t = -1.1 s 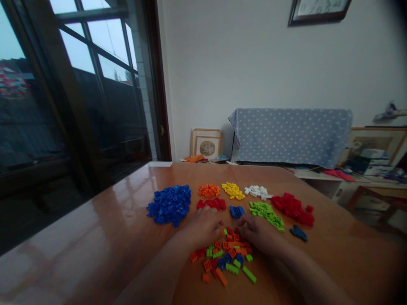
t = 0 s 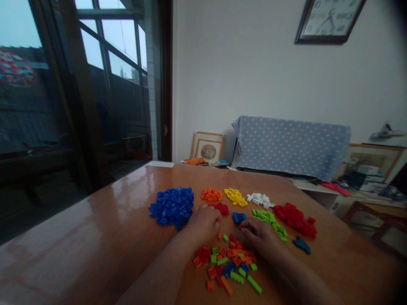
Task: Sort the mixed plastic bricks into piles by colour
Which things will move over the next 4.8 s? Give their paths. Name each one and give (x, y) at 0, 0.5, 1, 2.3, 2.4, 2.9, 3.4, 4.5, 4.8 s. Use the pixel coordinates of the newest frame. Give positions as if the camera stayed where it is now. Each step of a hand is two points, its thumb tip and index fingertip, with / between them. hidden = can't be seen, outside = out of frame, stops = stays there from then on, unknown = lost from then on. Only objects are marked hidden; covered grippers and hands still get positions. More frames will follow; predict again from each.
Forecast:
small red brick: (241, 229) (232, 222) (224, 216) hidden hidden hidden hidden hidden hidden
small red brick: (233, 238) (233, 238) (233, 238) (233, 238) (233, 238) (229, 233) hidden hidden (225, 219)
left hand: (217, 223)/(219, 225) (206, 208)/(208, 210) (207, 208)/(208, 211) stops
right hand: (245, 230)/(241, 231) (236, 221)/(229, 221) (231, 224)/(224, 211) (236, 228)/(241, 237) (236, 231)/(242, 241) (236, 224)/(239, 236) unknown

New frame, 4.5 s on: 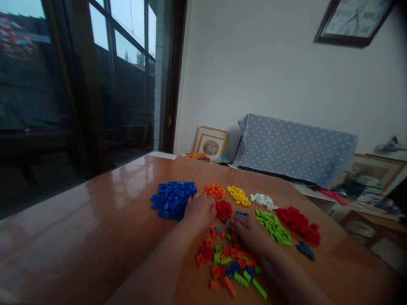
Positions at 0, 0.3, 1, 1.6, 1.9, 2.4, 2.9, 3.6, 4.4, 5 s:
small red brick: hidden hidden hidden hidden hidden (236, 243) (236, 238) (229, 217) hidden hidden
small red brick: hidden hidden hidden hidden hidden hidden hidden (230, 246) (230, 246) (229, 228)
right hand: (233, 221)/(232, 231) (233, 221)/(228, 218) (233, 222)/(228, 223) (249, 244)/(255, 247) (244, 240)/(243, 242) (245, 246)/(245, 247) (242, 237)/(243, 239) (236, 224)/(231, 219) (239, 252)/(234, 249) (239, 224)/(233, 216)

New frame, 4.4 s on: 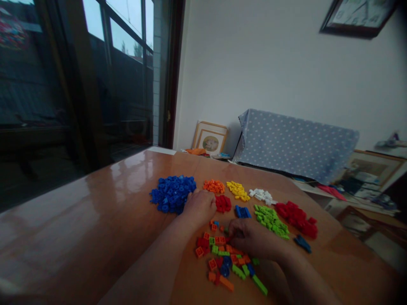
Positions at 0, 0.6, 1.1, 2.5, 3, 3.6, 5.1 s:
small red brick: (229, 239) (228, 222) (228, 211) hidden hidden hidden hidden
small red brick: hidden hidden hidden (211, 247) (215, 230) hidden hidden
right hand: (237, 244)/(233, 242) (238, 218)/(232, 211) (234, 220)/(229, 215) (219, 252)/(214, 250) (224, 238)/(220, 236) unknown

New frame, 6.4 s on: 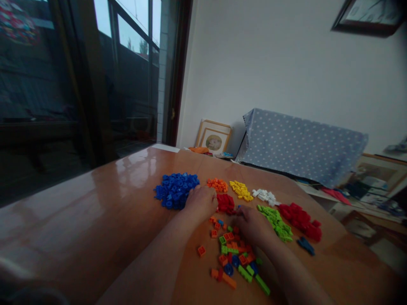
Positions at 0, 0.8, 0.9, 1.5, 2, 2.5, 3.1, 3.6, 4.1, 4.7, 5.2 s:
small red brick: (230, 258) (230, 258) (230, 258) (229, 256) (232, 218) (238, 215) (237, 214) (230, 213) hidden hidden hidden
left hand: (214, 199)/(214, 202) (216, 201)/(215, 204) (216, 202)/(216, 205) (215, 216)/(218, 220) (216, 212)/(217, 217) (213, 209)/(215, 215) (214, 210)/(216, 216) (214, 209)/(216, 215) (217, 210)/(216, 216) (215, 209)/(214, 214) (215, 208)/(214, 213)
right hand: (240, 219)/(237, 219) (241, 219)/(237, 221) (243, 222)/(239, 224) (240, 265)/(232, 264) (238, 221)/(233, 219) (245, 213)/(241, 212) (243, 219)/(238, 212) (240, 220)/(234, 216) (250, 211)/(243, 204) (257, 209)/(251, 203) (252, 215)/(246, 201)

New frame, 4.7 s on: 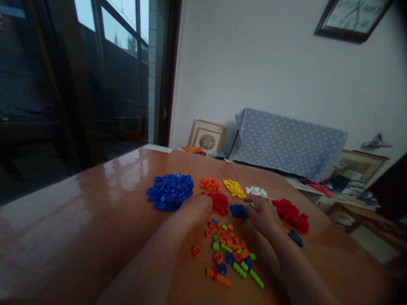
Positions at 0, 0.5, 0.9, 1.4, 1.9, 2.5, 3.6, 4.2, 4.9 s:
right hand: (250, 207)/(244, 201) (245, 212)/(240, 200) (234, 205)/(234, 205) (232, 205)/(234, 208) (241, 197)/(241, 202) (238, 218)/(231, 203) (245, 209)/(242, 196) (254, 249)/(257, 254) (255, 250)/(260, 254)

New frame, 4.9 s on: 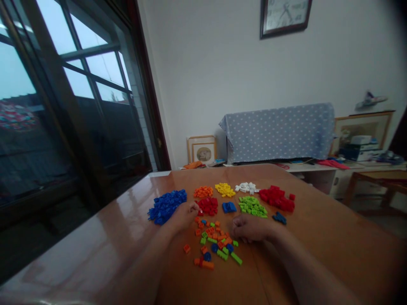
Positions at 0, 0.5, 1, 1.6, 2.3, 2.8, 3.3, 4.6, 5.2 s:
light blue brick: (204, 222) (204, 222) (204, 222) (239, 219) (279, 228) stops
left hand: (196, 213)/(199, 215) (202, 226)/(203, 219) (203, 226)/(204, 223) (237, 222)/(239, 221) (271, 230)/(279, 226) (277, 229)/(282, 224) (226, 211)/(228, 207) (193, 222)/(200, 218) (198, 215)/(203, 216)
right hand: (234, 237)/(240, 240) (234, 237)/(239, 241) (234, 237)/(238, 240) (299, 180)/(292, 185) (325, 186)/(317, 189) (318, 184)/(311, 187) unknown

